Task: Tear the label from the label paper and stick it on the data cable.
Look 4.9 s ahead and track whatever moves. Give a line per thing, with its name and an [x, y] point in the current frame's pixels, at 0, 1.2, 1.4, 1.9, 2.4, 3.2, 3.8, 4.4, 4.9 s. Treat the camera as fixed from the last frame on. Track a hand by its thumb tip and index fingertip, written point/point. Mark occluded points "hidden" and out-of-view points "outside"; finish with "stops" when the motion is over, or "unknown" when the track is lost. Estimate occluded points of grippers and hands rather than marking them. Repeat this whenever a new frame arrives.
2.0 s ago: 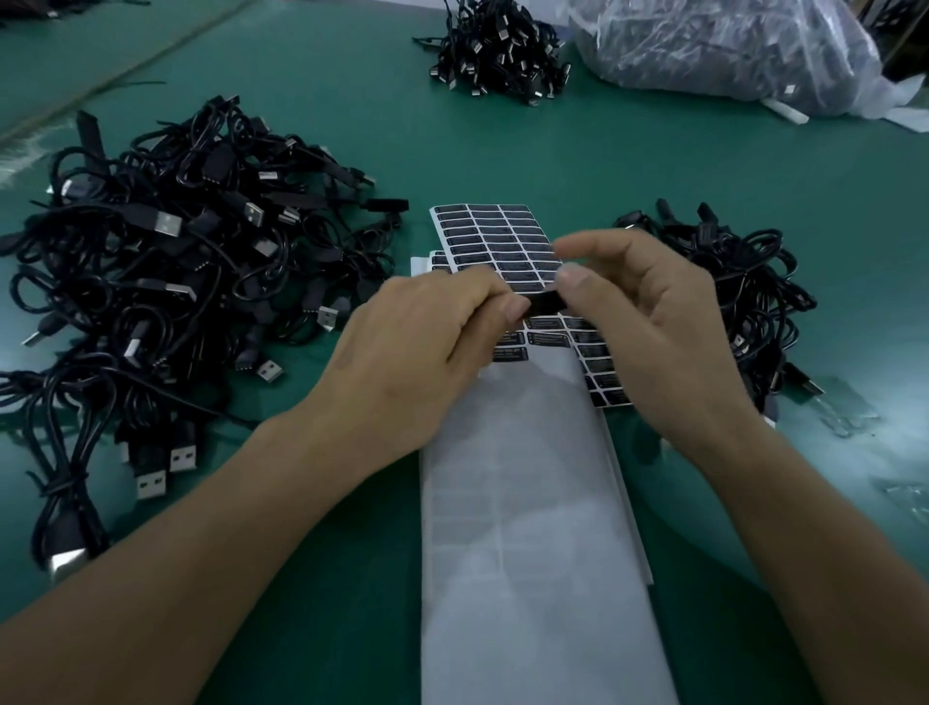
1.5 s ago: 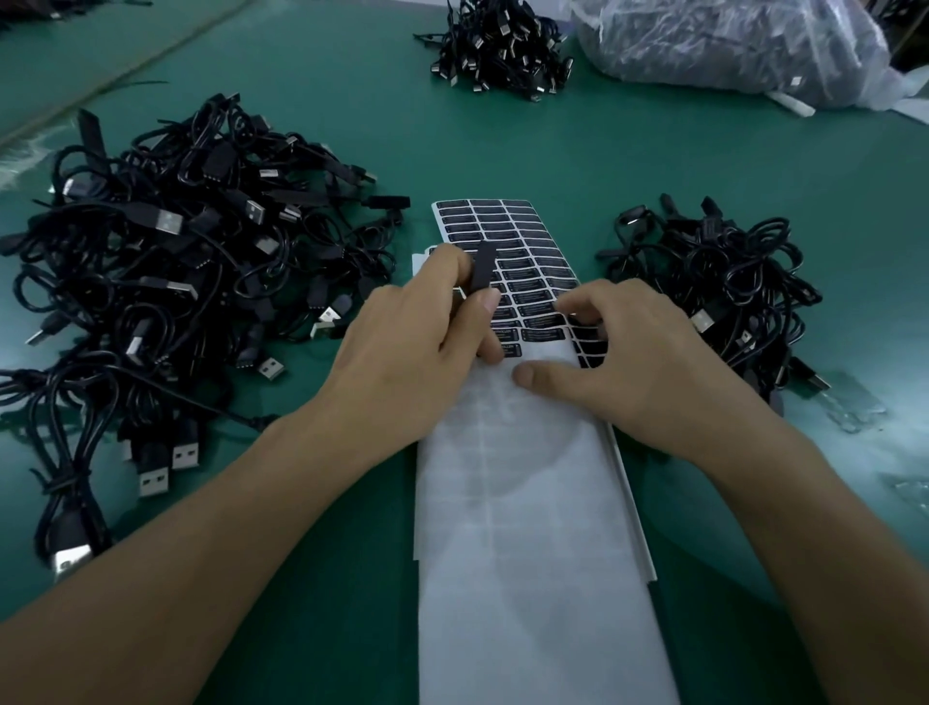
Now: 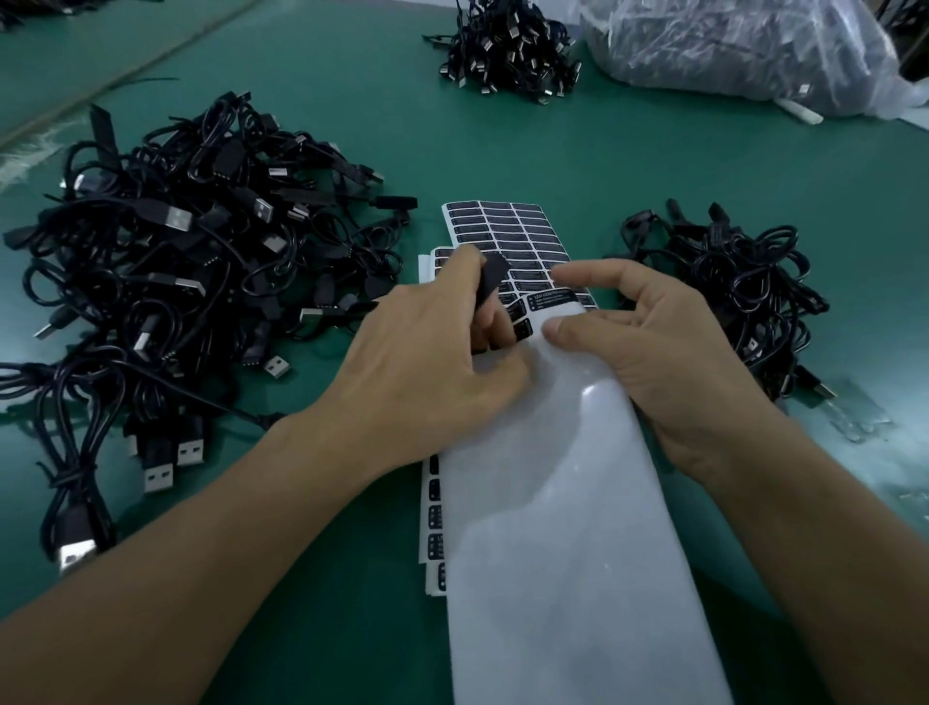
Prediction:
white label backing sheet: [569, 501] [545, 505] [577, 513] [586, 526] stops
black USB data cable: [489, 276] [463, 265] [439, 250] [431, 246] [434, 249] [538, 287] [537, 299] stops
small black label sticker: hidden hidden hidden [515, 325] [522, 323] [553, 262] [549, 278] stops
left hand: [538, 346]/[486, 321] [501, 321]/[453, 312] [487, 309]/[435, 300] [501, 314]/[437, 298] [512, 303]/[444, 299] [530, 293]/[551, 297] [542, 319]/[565, 282] [544, 322]/[560, 285] [548, 323]/[556, 290]
right hand: [542, 333]/[550, 274] [548, 325]/[552, 275] [560, 337]/[564, 285] [491, 358]/[528, 337] [517, 325]/[524, 340] [554, 276]/[557, 277] [554, 281]/[552, 283] [548, 286]/[549, 284] [552, 288]/[548, 290]

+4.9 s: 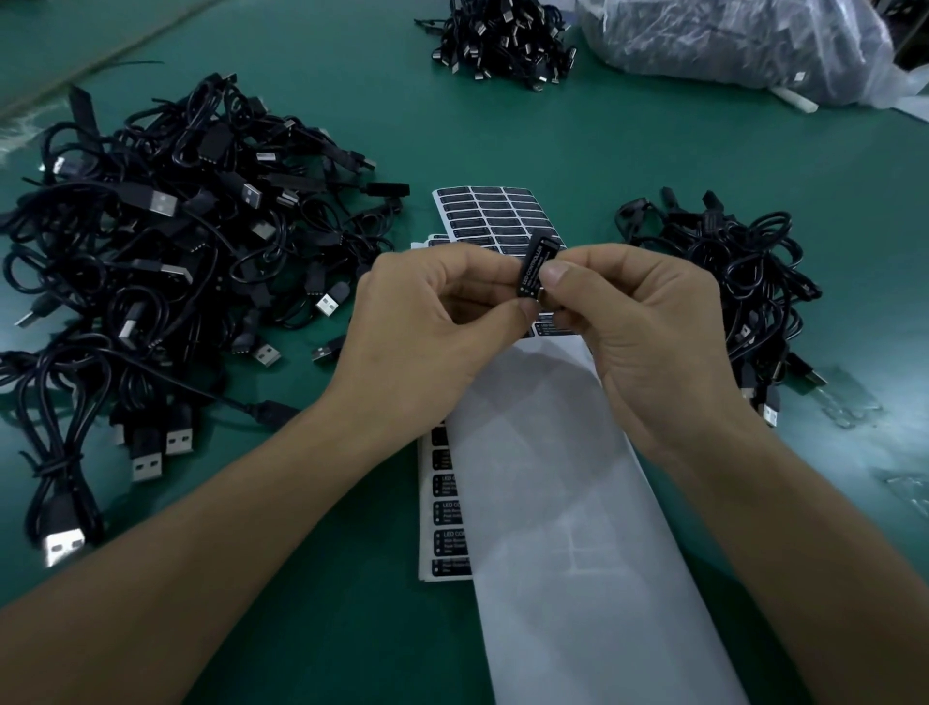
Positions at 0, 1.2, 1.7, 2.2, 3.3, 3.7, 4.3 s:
black USB data cable: [528, 286] [527, 282] [521, 279] [536, 272] [524, 258] [637, 239] [665, 264]
left hand: [538, 308]/[545, 274] [524, 299]/[533, 287] [510, 301]/[524, 301] [523, 309]/[538, 302] unknown
right hand: [541, 273]/[538, 274] [536, 275]/[536, 278] [525, 276]/[540, 288] [518, 271]/[524, 280] [499, 288]/[497, 271] [655, 202]/[659, 155] [656, 231]/[662, 205]

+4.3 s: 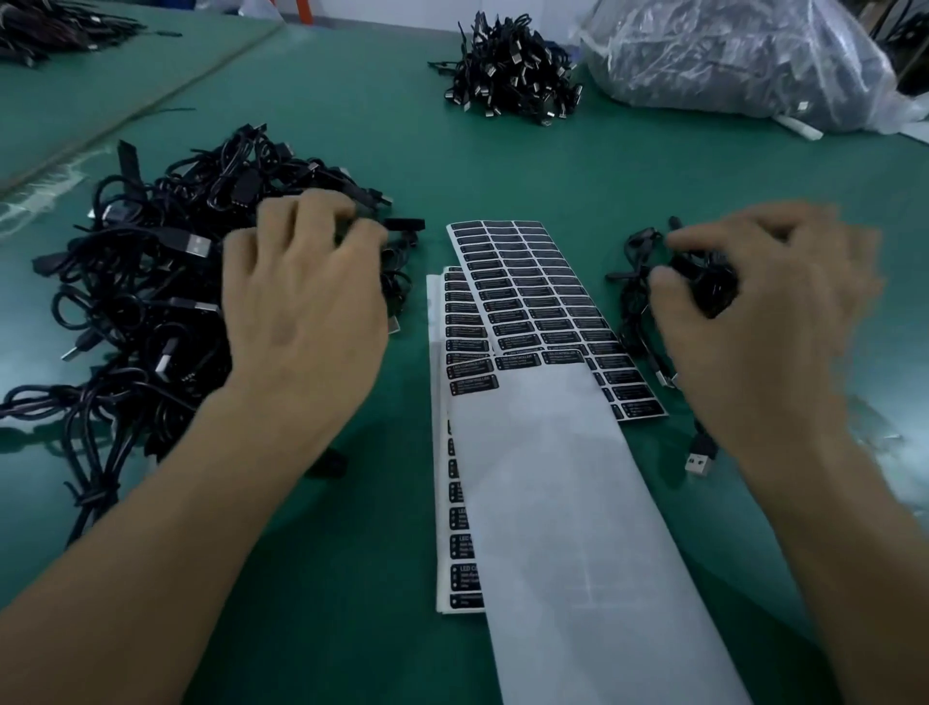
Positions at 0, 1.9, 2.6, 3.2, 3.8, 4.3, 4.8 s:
white label backing sheet: [578, 541] [578, 541] [578, 541] [578, 541] [578, 541] [577, 577] [500, 556]
black USB data cable: hidden [580, 307] [467, 279] [442, 304] [522, 321] [484, 295] [483, 288]
small black label sticker: [473, 385] [473, 385] [473, 385] [473, 385] [473, 385] [473, 385] [492, 392]
left hand: [353, 280]/[360, 234] [561, 336]/[524, 298] [429, 255]/[414, 270] [405, 260]/[393, 196] [513, 314]/[503, 336] [479, 287]/[500, 316] [494, 284]/[488, 319]
right hand: [665, 267]/[670, 242] [605, 277]/[592, 274] [608, 271]/[619, 267] [556, 318]/[541, 302] [547, 317]/[540, 300] [516, 457]/[517, 372] [500, 425]/[540, 383]

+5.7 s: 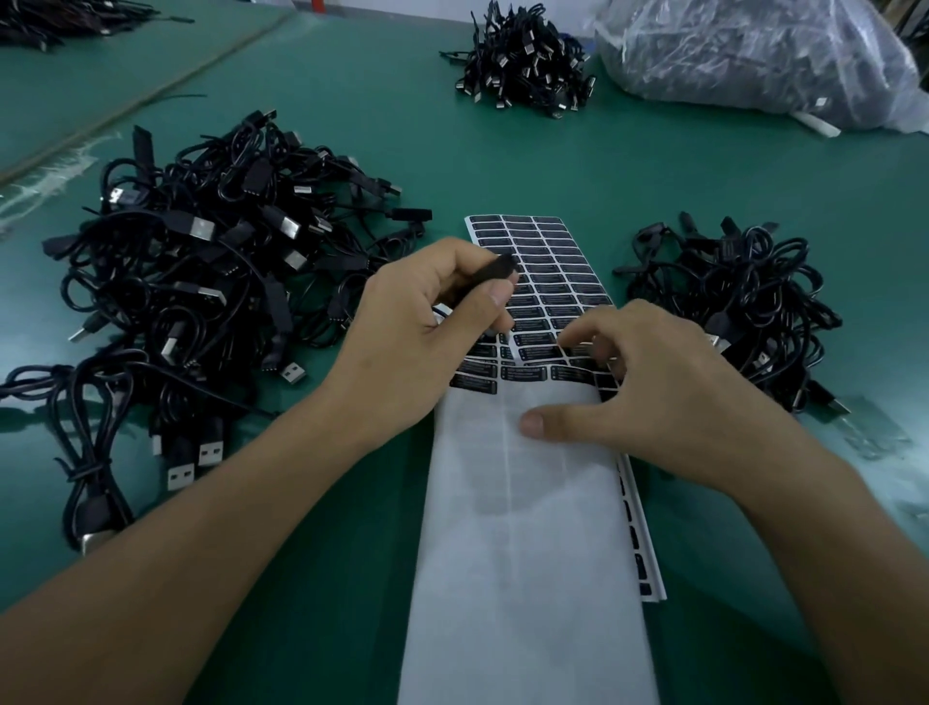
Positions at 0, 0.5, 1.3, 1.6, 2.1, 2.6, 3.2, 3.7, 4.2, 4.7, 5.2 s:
white label backing sheet: [525, 538] [527, 529] [591, 501] [567, 502] [547, 507] [537, 508] [574, 521] [568, 527] [566, 536] stops
black USB data cable: [482, 279] [497, 288] [477, 290] [480, 293] [495, 315] [487, 301] [435, 266] [453, 276] [486, 273] [529, 314] [545, 297]
small black label sticker: [473, 384] [483, 376] [512, 339] [507, 338] hidden hidden [505, 335] [530, 340] [557, 298] [583, 244] [606, 246]
left hand: [501, 285]/[514, 286] [504, 283]/[504, 334] [563, 365]/[469, 325] [544, 362]/[464, 329] [543, 345]/[472, 344] [520, 347]/[457, 339] [479, 319]/[422, 315] [514, 322]/[442, 322] [500, 279]/[509, 329] [546, 316]/[547, 358] [530, 318]/[537, 338]
right hand: [521, 430]/[546, 344] [510, 412]/[566, 359] [584, 305]/[593, 309] [541, 351]/[573, 308] [539, 342]/[551, 306] [541, 343]/[550, 314] [550, 360]/[574, 307] [515, 343]/[540, 335] [558, 300]/[559, 304] [554, 300]/[592, 252] [592, 268]/[611, 260]

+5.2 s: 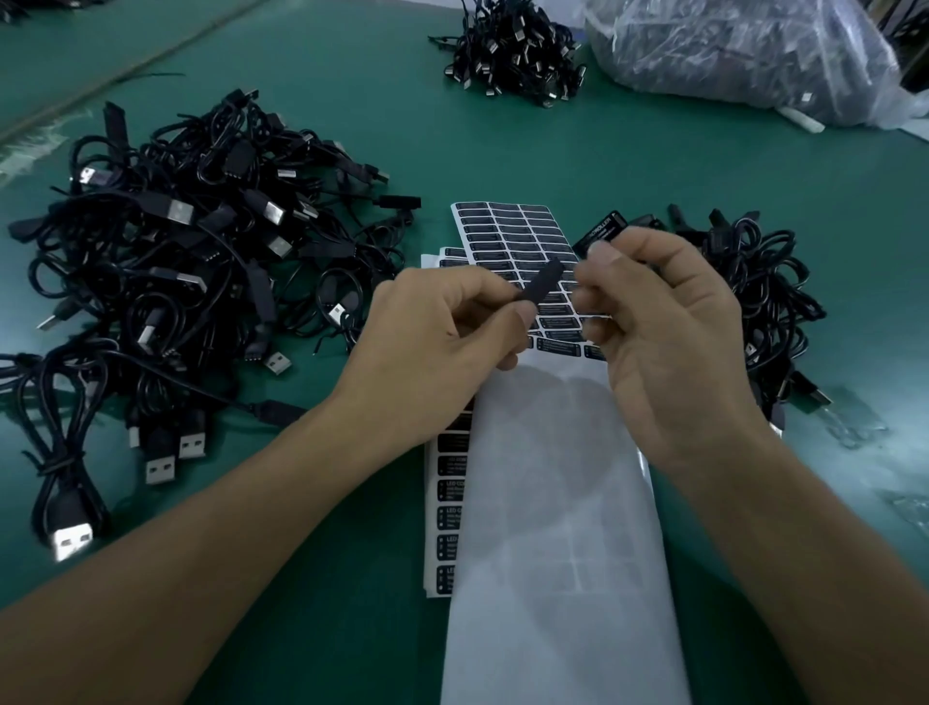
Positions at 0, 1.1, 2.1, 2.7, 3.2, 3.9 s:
small black label sticker: [599, 234] [552, 274] [548, 280] [544, 275] stops
left hand: [522, 307]/[528, 328] [544, 323]/[556, 305] [543, 325]/[550, 311] [533, 309]/[546, 319] [528, 309]/[541, 319] [525, 309]/[536, 319]
right hand: [585, 257]/[604, 249] [561, 281]/[549, 284] [554, 282]/[548, 279] [542, 287]/[546, 282] [542, 289]/[547, 288] [532, 296]/[574, 271]

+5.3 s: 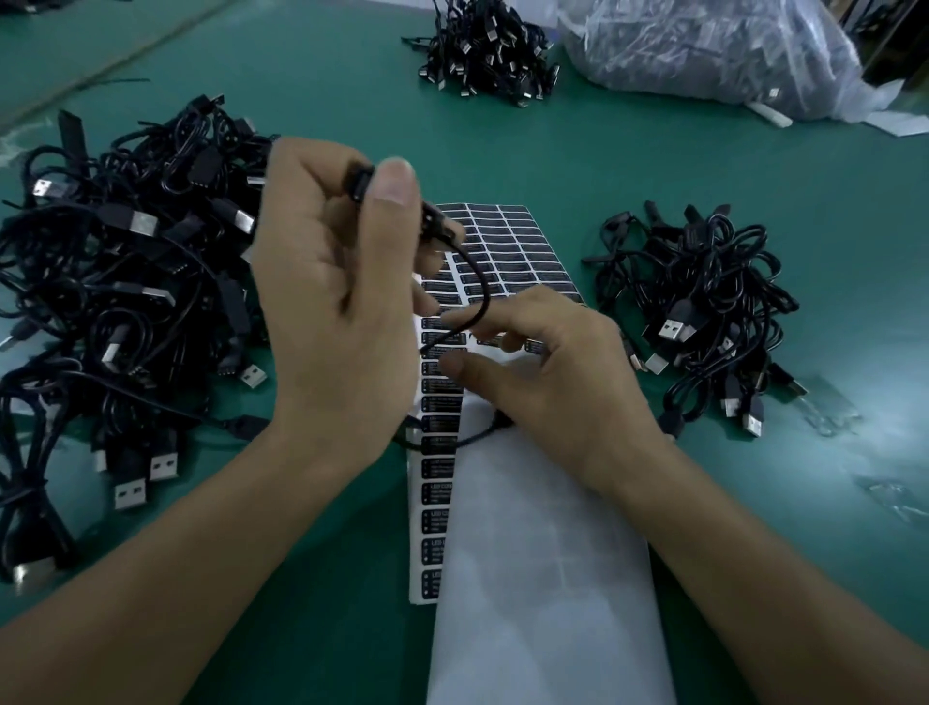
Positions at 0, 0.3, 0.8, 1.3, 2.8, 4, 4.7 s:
black USB data cable: [457, 327] [418, 345] [402, 354] [592, 274] hidden hidden hidden
black USB data cable: hidden hidden hidden hidden hidden [466, 229] [502, 237]
small black label sticker: [424, 218] [346, 192] [383, 199] [690, 295] hidden hidden hidden
left hand: [388, 138]/[403, 191] [298, 135]/[326, 187] [340, 140]/[349, 196] [325, 176]/[337, 222] [278, 217]/[247, 198] [336, 207]/[320, 203] [310, 187]/[333, 179]
right hand: [440, 358]/[437, 313] [429, 341]/[431, 314] [409, 348]/[408, 350] [564, 238]/[569, 264] [527, 260]/[527, 269] [481, 325]/[513, 197] [540, 274]/[531, 228]

